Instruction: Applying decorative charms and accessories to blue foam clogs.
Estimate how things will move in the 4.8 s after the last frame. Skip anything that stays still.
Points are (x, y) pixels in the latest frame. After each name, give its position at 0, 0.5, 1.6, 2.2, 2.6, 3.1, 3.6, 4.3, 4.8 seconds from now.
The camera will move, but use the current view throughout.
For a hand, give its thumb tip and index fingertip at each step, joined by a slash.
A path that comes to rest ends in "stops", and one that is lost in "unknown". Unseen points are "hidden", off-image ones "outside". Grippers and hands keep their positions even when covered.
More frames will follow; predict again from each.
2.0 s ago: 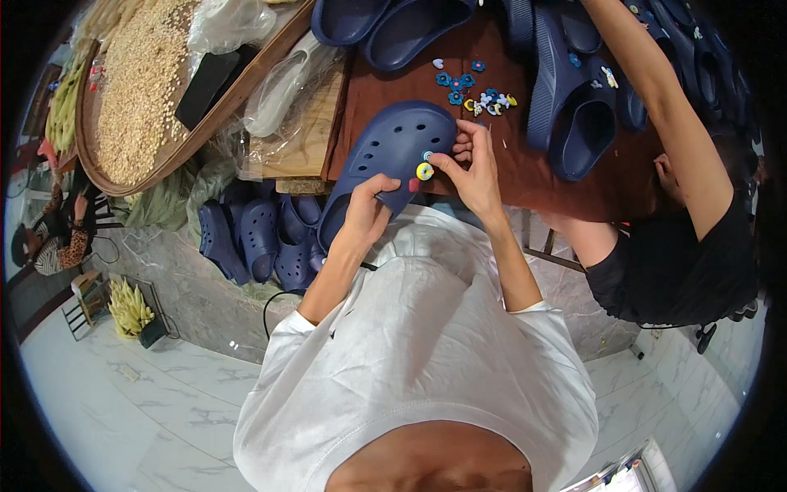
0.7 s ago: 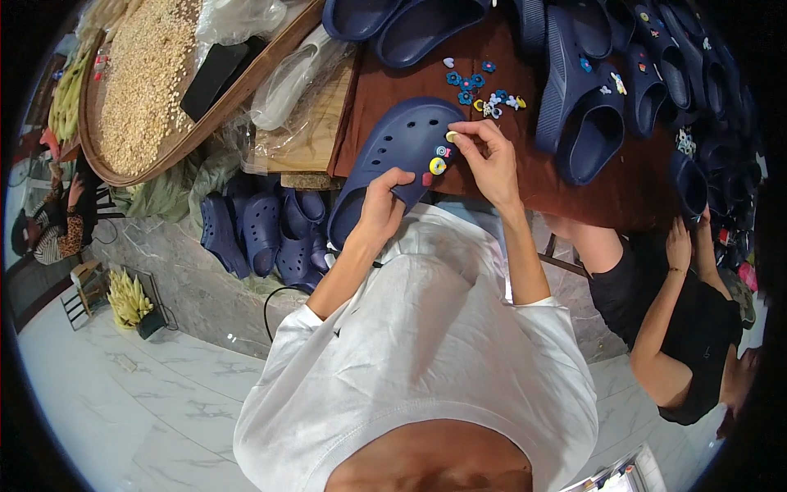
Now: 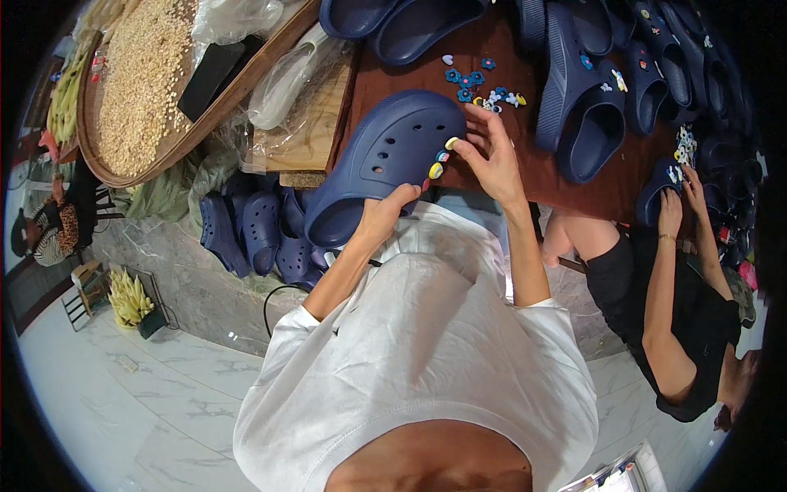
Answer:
pale yellow round charm: (451, 144) (454, 153) (453, 144) (451, 146) (452, 146) (454, 149) (455, 156) (457, 156) (453, 161)
yellow round charm with dark center: (520, 100) (520, 100) (520, 100) (520, 100) (502, 109) (476, 123) (455, 141) stops
left hand: (415, 191)/(417, 174) (413, 202)/(418, 178) (406, 175)/(415, 159) (377, 157)/(402, 132) (380, 161)/(402, 133) (379, 166)/(401, 133) (398, 182)/(415, 147) (421, 195)/(429, 176) (407, 202)/(422, 172)
right hand: (455, 142)/(466, 111) (452, 152)/(463, 112) (448, 155)/(463, 115) (490, 124)/(494, 102) (506, 119)/(517, 89) (475, 132)/(472, 112) (462, 149)/(454, 129) (461, 142)/(460, 121) (452, 150)/(448, 110)

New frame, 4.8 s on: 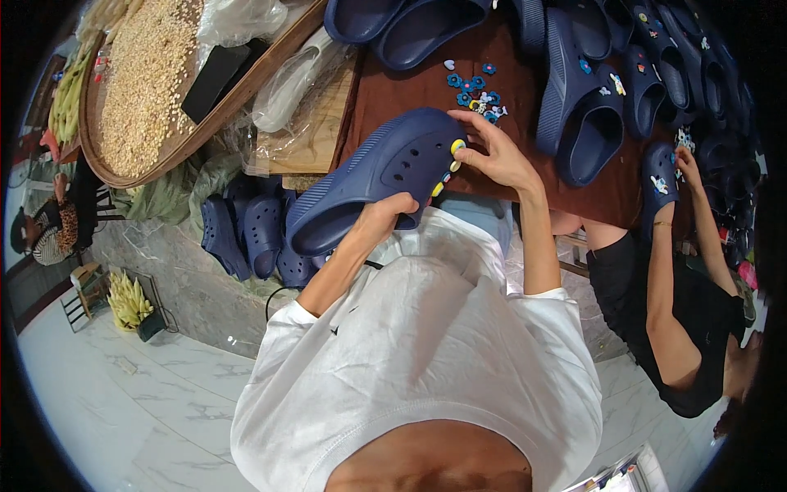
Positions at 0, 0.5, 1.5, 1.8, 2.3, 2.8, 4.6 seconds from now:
navy foam clog with colorful charms: (380, 175) (389, 169) (396, 175) (395, 173) (389, 170) (388, 177) (408, 177)
pale yellow round charm: (455, 165) (456, 159) (452, 175) (455, 178) (455, 192) (453, 199) (471, 192)
yellow round charm with dark center: (457, 146) (452, 140) (451, 156) (454, 160) (466, 183) (465, 191) (476, 175)
blue flower charm: hidden hidden (495, 119) (495, 120) (448, 160) (451, 166) (457, 163)
left hand: (410, 205)/(424, 176) (398, 189)/(416, 154) (386, 177)/(402, 158) (392, 176)/(406, 158) (411, 177)/(424, 164) (412, 194)/(422, 173) (405, 166)/(420, 162)
right hand: (454, 154)/(450, 115) (454, 150)/(455, 126) (490, 125)/(500, 113) (491, 127)/(493, 116) (456, 164)/(455, 149) (455, 168)/(461, 132) (482, 122)/(487, 107)

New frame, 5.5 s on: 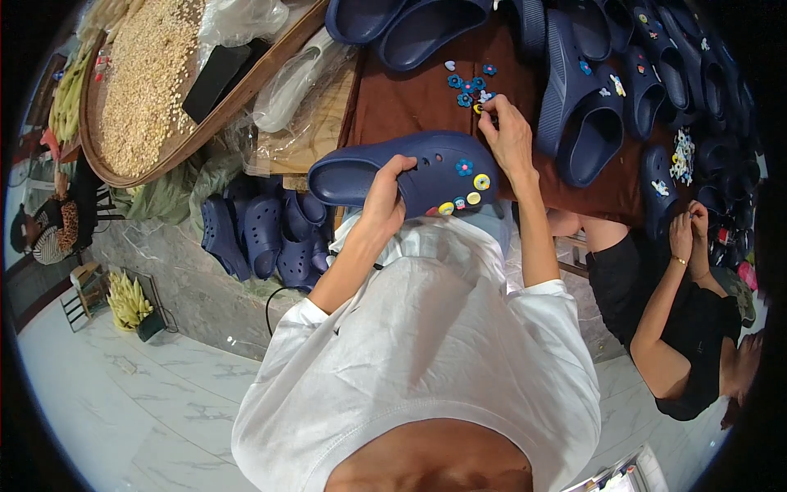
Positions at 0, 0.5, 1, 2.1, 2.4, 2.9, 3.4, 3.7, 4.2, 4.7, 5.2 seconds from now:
yellow round charm with dark center: (482, 182) hidden hidden (479, 194) (480, 189) (482, 191) hidden hidden hidden hidden (483, 200)
blue flower charm: (464, 167) hidden hidden (464, 178) (465, 174) (467, 175) hidden hidden hidden hidden (470, 184)
black and white patterned charm: (487, 111) (446, 150) (442, 159) (444, 162) (444, 159) (446, 160) hidden hidden hidden (448, 169) (450, 169)
yellow square charm: (477, 108) (477, 108) (477, 108) (477, 108) (477, 108) (475, 111) (433, 168) (433, 165) (433, 166) (436, 173) (439, 176)
left hand: (410, 158)/(422, 158) (413, 160)/(426, 159) (428, 173)/(429, 159) (419, 175)/(426, 165) (413, 176)/(421, 165) (409, 176)/(415, 165) (419, 174)/(425, 163) (429, 168)/(429, 159) (430, 167)/(429, 161) stops
right hand: (486, 113)/(491, 109) (455, 153)/(458, 142) (451, 163)/(452, 136) (452, 163)/(447, 148) (471, 131)/(468, 122) (475, 118)/(479, 111) (439, 171)/(440, 160) (437, 168)/(435, 158) (442, 173)/(439, 164) (453, 170)/(444, 158) (486, 124)/(493, 117)

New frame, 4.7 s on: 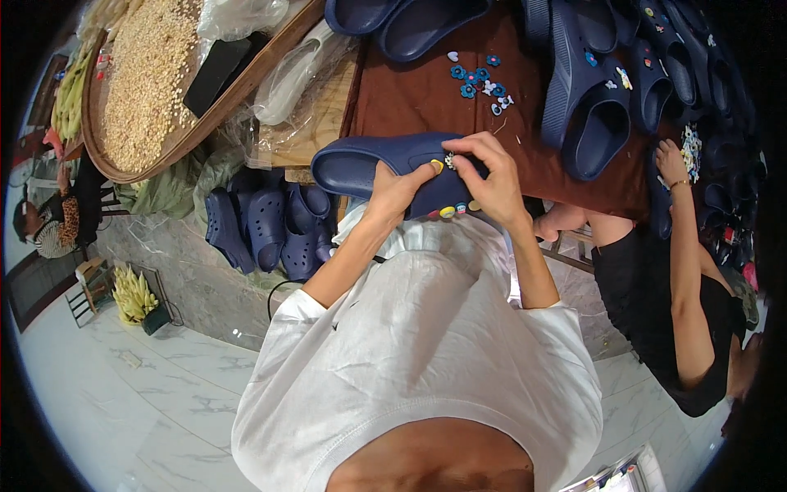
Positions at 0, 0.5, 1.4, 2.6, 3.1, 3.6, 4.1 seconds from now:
navy foam clog with colorful charms: (407, 166) (408, 167) (409, 168) (408, 170) (409, 169) (421, 153) (511, 80)
pale yellow round charm: (475, 205) (476, 206) hidden hidden hidden (487, 171) (559, 67)
yellow round charm with dark center: hidden (487, 192) hidden hidden hidden (492, 153) (549, 42)
blue flower charm: hidden (473, 176) hidden hidden hidden (473, 140) (519, 39)
black and white patterned charm: (450, 161) (452, 161) hidden hidden (458, 169) (446, 128) (486, 44)
yellow square charm: (438, 165) (440, 168) (445, 168) hidden (443, 172) (434, 136) (481, 58)
small lavender charm: (496, 108) (494, 112) (426, 166) (432, 171) (428, 172) (418, 142) (465, 71)
left hand: (436, 166)/(432, 155) (436, 164)/(433, 160) (415, 160)/(423, 166) (432, 175)/(431, 164) (436, 173)/(435, 163) (411, 137)/(420, 142) (447, 70)/(470, 68)
right hand: (455, 162)/(447, 149) (490, 116)/(497, 108) (432, 165)/(435, 159) (445, 180)/(439, 165) (459, 175)/(455, 160) (499, 185)/(510, 174) (438, 163)/(464, 135)

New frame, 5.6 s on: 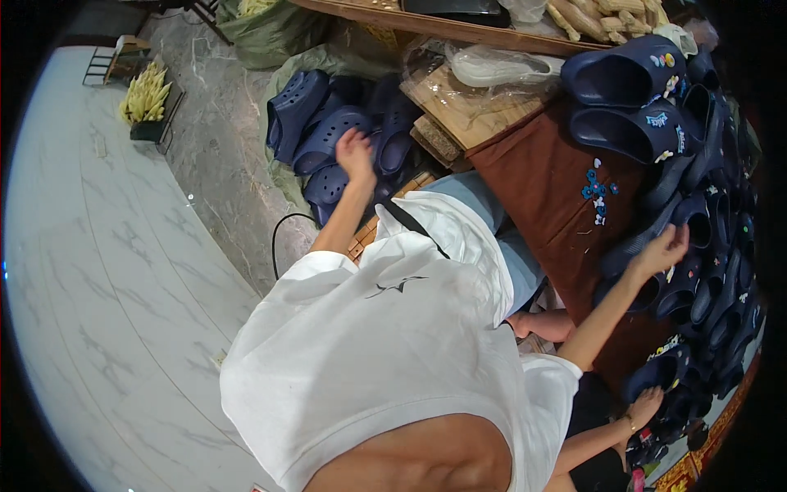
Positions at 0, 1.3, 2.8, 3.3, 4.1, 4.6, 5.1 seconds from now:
navy foam clog with open holes: (331, 138) (408, 108) (526, 195) (530, 198) stops
pale blue bow charm: (599, 201) (599, 201) (596, 203) (577, 217) (550, 224) (553, 222) (545, 222)
left hand: (359, 138)/(354, 130) (345, 122)/(361, 116) (519, 181)/(531, 181) (537, 177)/(551, 181) (519, 218)/(530, 208) (538, 224)/(535, 214) (527, 226)/(523, 216)
right hand: (671, 225)/(682, 225) (541, 223)/(554, 213) (589, 202)/(598, 202) (569, 218)/(574, 216) (545, 228)/(549, 216) (547, 228)/(554, 218) (539, 225)/(543, 222)

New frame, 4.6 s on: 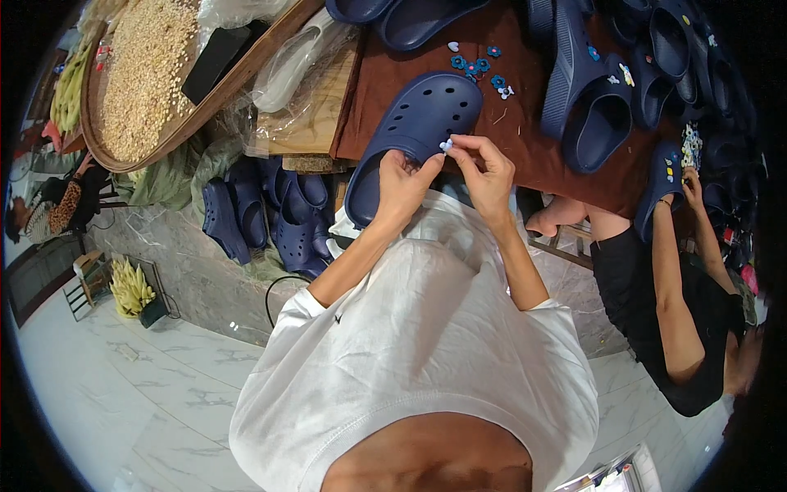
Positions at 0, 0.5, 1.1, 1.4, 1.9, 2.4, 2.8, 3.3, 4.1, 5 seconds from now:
white and lavender figure charm: (505, 92) (505, 92) (505, 92) (505, 92) (504, 93) (475, 134) (460, 141) stops
left hand: (440, 157)/(433, 149) (435, 165)/(429, 157) (438, 158)/(427, 144) (440, 155)/(421, 144) (450, 149)/(416, 137) (453, 146)/(434, 135) (452, 149)/(438, 139) (453, 156)/(436, 138) (451, 157)/(440, 141) (419, 186)/(427, 159)
right hand: (454, 151)/(452, 137) (446, 155)/(448, 148) (448, 153)/(448, 144) (494, 127)/(496, 117) (500, 96)/(510, 88) (485, 136)/(479, 127) (470, 144)/(466, 137) (468, 145)/(465, 137) (460, 143)/(460, 133) (491, 92)/(501, 77)

